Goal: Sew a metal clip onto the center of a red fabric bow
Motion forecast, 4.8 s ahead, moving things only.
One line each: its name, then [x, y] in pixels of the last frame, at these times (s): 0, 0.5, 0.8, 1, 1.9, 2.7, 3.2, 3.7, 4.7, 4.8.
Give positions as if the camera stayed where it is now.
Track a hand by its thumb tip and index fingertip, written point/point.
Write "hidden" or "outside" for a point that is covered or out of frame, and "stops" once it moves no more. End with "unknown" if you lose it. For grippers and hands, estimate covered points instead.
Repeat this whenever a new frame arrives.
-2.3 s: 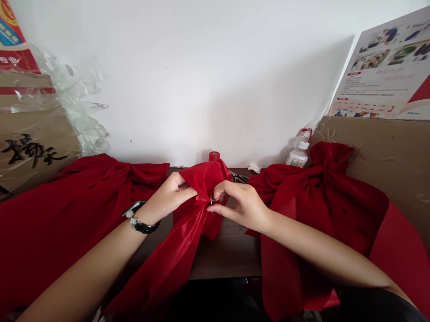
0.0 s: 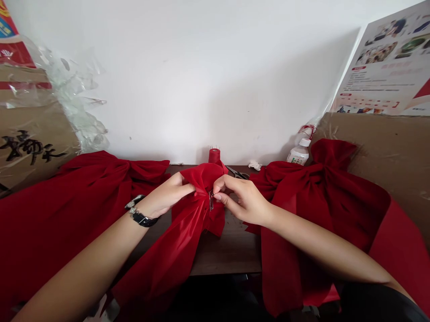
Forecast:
left hand: [204, 186]/[206, 179] [208, 190]/[211, 183] [208, 197]/[205, 194] [208, 198]/[202, 196] [206, 195]/[204, 192] [202, 183]/[200, 176] [165, 166]/[161, 153] [115, 127]/[104, 117] [178, 171]/[160, 154] [201, 190]/[193, 172]
right hand: [217, 196]/[217, 197] [216, 198]/[217, 201] [215, 202]/[215, 204] [215, 202]/[215, 205] [215, 203]/[215, 206] [217, 197]/[219, 199] [219, 194]/[220, 197] [219, 194]/[220, 196] [215, 198]/[219, 195] [214, 197]/[218, 193]

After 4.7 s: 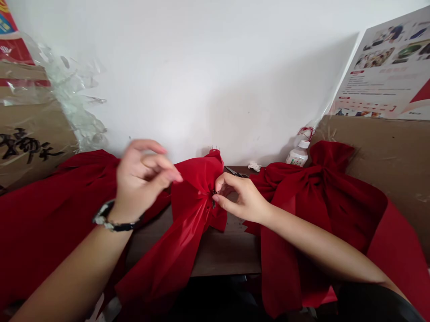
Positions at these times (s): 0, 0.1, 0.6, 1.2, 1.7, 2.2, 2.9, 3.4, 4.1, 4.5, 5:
red fabric bow: [200, 201] [200, 208] [195, 225] [187, 233] [187, 233] [193, 214] [202, 192] [204, 192] [205, 202] [203, 203] [204, 205]
metal hair clip: [214, 199] [215, 200] hidden hidden hidden [203, 195] [226, 176] [229, 175] [221, 187] [220, 190] [219, 193]
sewing needle with red thread: hidden hidden [211, 192] [215, 199] [214, 191] [178, 171] [97, 125] hidden hidden hidden hidden
left hand: [179, 171]/[161, 154] [202, 191]/[194, 173] [216, 202]/[209, 181] [216, 199]/[218, 182] [211, 191]/[207, 199] [160, 179]/[171, 192] [106, 132]/[109, 147] [153, 156]/[151, 158] [194, 180]/[198, 187] [192, 181]/[195, 188] [191, 183]/[194, 190]
right hand: [215, 199]/[220, 196] [215, 197]/[219, 194] [216, 207]/[212, 204] [217, 206]/[218, 209] [218, 193]/[219, 191] [207, 204]/[195, 188] [222, 185]/[225, 176] [224, 185]/[228, 172] [218, 199]/[225, 186] [217, 202]/[225, 190] [218, 206]/[226, 195]

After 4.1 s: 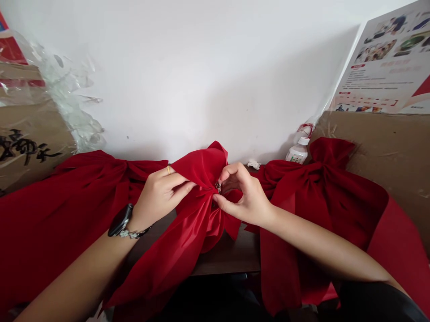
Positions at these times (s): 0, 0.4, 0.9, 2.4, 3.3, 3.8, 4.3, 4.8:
left hand: [192, 179]/[196, 186] [190, 181]/[193, 187] [189, 182]/[192, 189] [190, 184]/[194, 192] [190, 184]/[195, 193] [191, 185]/[196, 194] [191, 185]/[196, 194] [191, 186]/[196, 197]
right hand: [216, 198]/[223, 184] [215, 201]/[223, 189] [215, 206]/[224, 194] [216, 205]/[224, 194] [216, 204]/[225, 195] [216, 204]/[224, 194] [217, 205]/[227, 195] [215, 208]/[223, 197]

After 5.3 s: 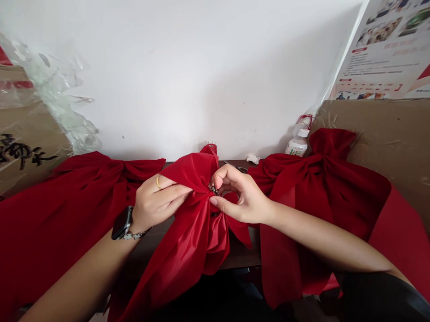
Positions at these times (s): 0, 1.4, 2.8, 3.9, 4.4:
metal hair clip: [213, 189] [211, 192] [210, 182] [211, 182] [208, 179]
left hand: [186, 184]/[192, 193] [190, 184]/[194, 192] [210, 188]/[207, 184] [201, 173]/[201, 170] [199, 174]/[201, 174]
right hand: [213, 200]/[221, 191] [212, 207]/[218, 193] [214, 188]/[212, 188] [333, 170]/[337, 172] [212, 190]/[216, 190]

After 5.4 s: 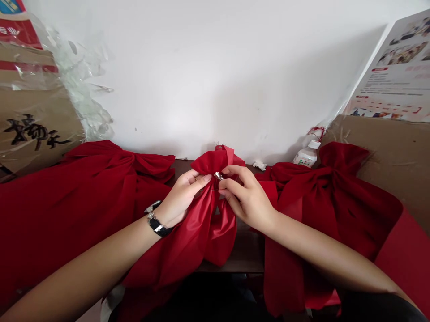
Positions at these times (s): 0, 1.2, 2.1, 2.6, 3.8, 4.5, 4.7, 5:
metal hair clip: [219, 176] [221, 177] [222, 179] [223, 180] [224, 184] [224, 189] stops
sewing needle with red thread: [216, 190] [225, 183] [224, 184] hidden [225, 190] [224, 192] [224, 193] hidden
left hand: [215, 175]/[215, 176] [219, 183]/[217, 182] [222, 187]/[221, 183] [224, 191]/[222, 184] [222, 189]/[222, 180] [210, 174]/[211, 179] [214, 177]/[214, 182] [218, 182]/[218, 183]
right hand: [225, 189]/[220, 190] [229, 180]/[230, 183] [228, 186]/[231, 191] [228, 187]/[232, 192] [222, 199]/[225, 181] [222, 201]/[227, 189] [221, 202]/[228, 190] [221, 204]/[228, 192]

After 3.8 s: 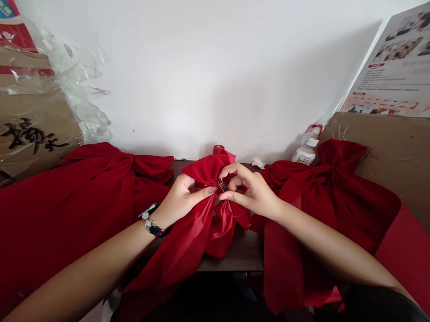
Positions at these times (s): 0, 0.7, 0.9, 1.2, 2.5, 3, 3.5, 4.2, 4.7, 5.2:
red fabric bow: [210, 204] [208, 203] [208, 204] [208, 204] [205, 201] [205, 199] [204, 202] [213, 196] stops
metal hair clip: [222, 184] [222, 189] [222, 190] [222, 191] [215, 182] [218, 184] [217, 187] [231, 180] stops
sewing needle with red thread: [222, 190] [222, 192] [222, 193] hidden hidden hidden hidden [184, 158] hidden hidden
left hand: [219, 189]/[220, 179] [207, 174]/[209, 179] [211, 177]/[212, 182] [216, 182]/[216, 183] [208, 181]/[211, 174] [204, 180]/[209, 173] [207, 182]/[208, 181] [185, 158]/[180, 167] [148, 132]/[144, 143] [175, 161]/[173, 165]
right hand: [219, 199]/[222, 180] [219, 201]/[225, 189] [219, 202]/[225, 190] [219, 204]/[226, 192] [218, 208]/[215, 198] [222, 302]/[216, 292] [217, 198]/[221, 196] [228, 191]/[237, 191] [228, 196]/[236, 195] [226, 194]/[238, 192]

